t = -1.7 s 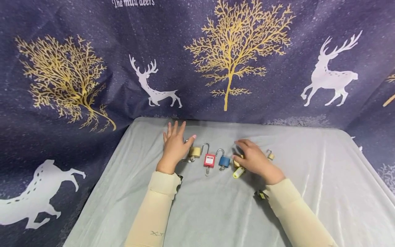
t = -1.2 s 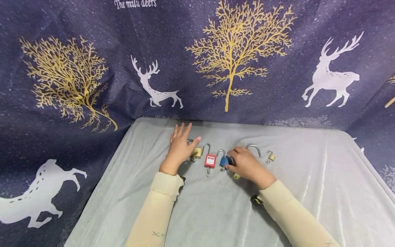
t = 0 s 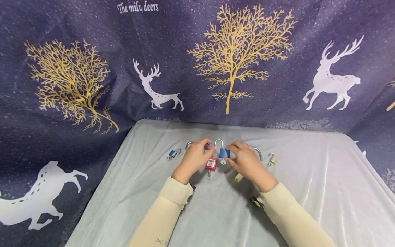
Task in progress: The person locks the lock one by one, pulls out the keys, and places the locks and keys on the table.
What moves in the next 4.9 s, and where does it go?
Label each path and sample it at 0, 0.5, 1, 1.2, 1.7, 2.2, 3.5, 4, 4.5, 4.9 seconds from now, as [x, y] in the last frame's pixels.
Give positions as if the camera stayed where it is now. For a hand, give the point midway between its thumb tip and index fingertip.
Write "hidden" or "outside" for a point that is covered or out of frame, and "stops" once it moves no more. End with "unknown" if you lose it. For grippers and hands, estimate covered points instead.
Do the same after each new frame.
larger blue padlock: [224, 152] [223, 148] [221, 147] [221, 146] [222, 146] [222, 150] [230, 150] [232, 150] stops
left hand: [214, 146] [222, 151] [223, 153] [223, 152] [224, 148] [224, 150] [228, 156] [231, 155] stops
right hand: [225, 155] [224, 151] [222, 151] [222, 150] [229, 138] [228, 143] [235, 140] [237, 136] [240, 138] [238, 142]

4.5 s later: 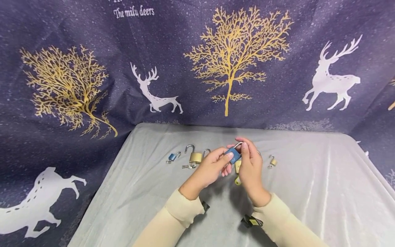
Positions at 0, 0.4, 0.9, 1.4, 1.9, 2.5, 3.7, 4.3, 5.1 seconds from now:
larger blue padlock: [233, 154] [232, 154] [230, 150] [231, 146] [234, 145] [233, 144] [241, 140] [258, 134] [286, 146]
silver key: hidden hidden hidden hidden [226, 153] [226, 152] [227, 148] [207, 137] [171, 148]
left hand: [232, 158] [231, 158] [230, 152] [231, 153] [229, 154] [228, 152] [227, 148] [206, 141] [168, 151]
right hand: [239, 141] [237, 144] [232, 140] [233, 139] [237, 138] [236, 138] [244, 133] [262, 129] [291, 141]

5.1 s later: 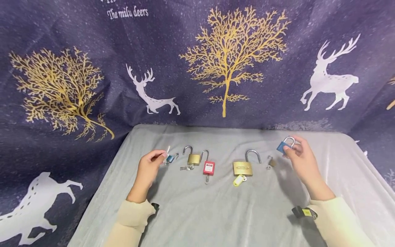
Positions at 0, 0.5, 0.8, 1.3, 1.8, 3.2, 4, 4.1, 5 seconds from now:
larger blue padlock: [285, 147] [288, 157] [291, 162] [291, 165] [292, 166] hidden hidden [294, 167] [294, 167]
silver key: [168, 150] [161, 162] [160, 166] [159, 170] [158, 172] [158, 173] hidden hidden [158, 174]
tiny brass padlock: [272, 163] [272, 163] [272, 163] [272, 163] [272, 163] [271, 157] [264, 154] [261, 152] [236, 153]
left hand: [165, 153] [158, 165] [157, 170] [157, 175] [155, 177] [154, 175] [170, 155] [177, 154] [223, 156]
right hand: [289, 141] [291, 152] [293, 157] [294, 160] [296, 160] [269, 159] [263, 151] [260, 150] [234, 151]

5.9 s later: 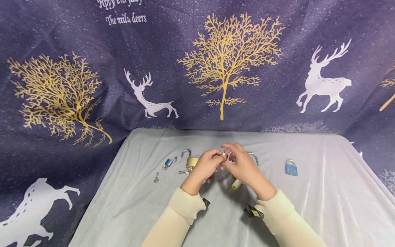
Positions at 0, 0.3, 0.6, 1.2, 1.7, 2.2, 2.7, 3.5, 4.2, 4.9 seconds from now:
tiny brass padlock: [224, 154] [225, 154] [225, 153] [227, 152] [226, 150] [226, 149] [226, 149] [226, 146] stops
right hand: [224, 153] [224, 150] [226, 151] [226, 148] [229, 144] stops

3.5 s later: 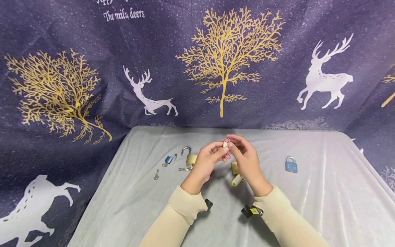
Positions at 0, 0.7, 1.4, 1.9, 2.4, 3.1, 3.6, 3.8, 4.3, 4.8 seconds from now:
tiny brass padlock: [226, 143] [228, 142] [228, 141] [228, 142] [228, 142] [232, 140] [235, 138] [237, 137] [248, 137] [259, 141]
tiny silver key: hidden hidden hidden hidden hidden [228, 147] [217, 139] [212, 138] [196, 137] [180, 144]
left hand: [227, 148] [226, 148] [225, 148] [225, 148] [225, 148] [226, 148] [217, 141] [212, 139] [195, 139] [179, 146]
right hand: [228, 140] [228, 139] [228, 140] [229, 140] [228, 140] [232, 139] [235, 136] [238, 134] [247, 136] [258, 139]

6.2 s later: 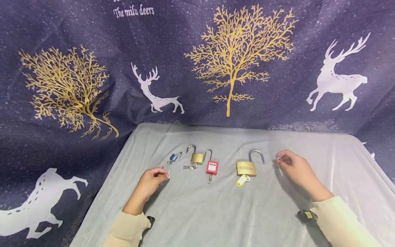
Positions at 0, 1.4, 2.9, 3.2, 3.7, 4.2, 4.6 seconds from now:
tiny silver key: [169, 174] [170, 182] stops
large brass padlock: [246, 167] [246, 167] [245, 167] [246, 167] [245, 163] [242, 158] [235, 157]
key with yellow tag: [243, 180] [243, 180] [241, 182] [241, 182] [240, 179] [236, 175] [230, 174]
left hand: [167, 176] [168, 185] [180, 168] [185, 166] [194, 163] [207, 159] [224, 156]
right hand: [277, 159] [267, 158] [244, 169] [243, 169] [243, 166] [238, 160] [233, 158]

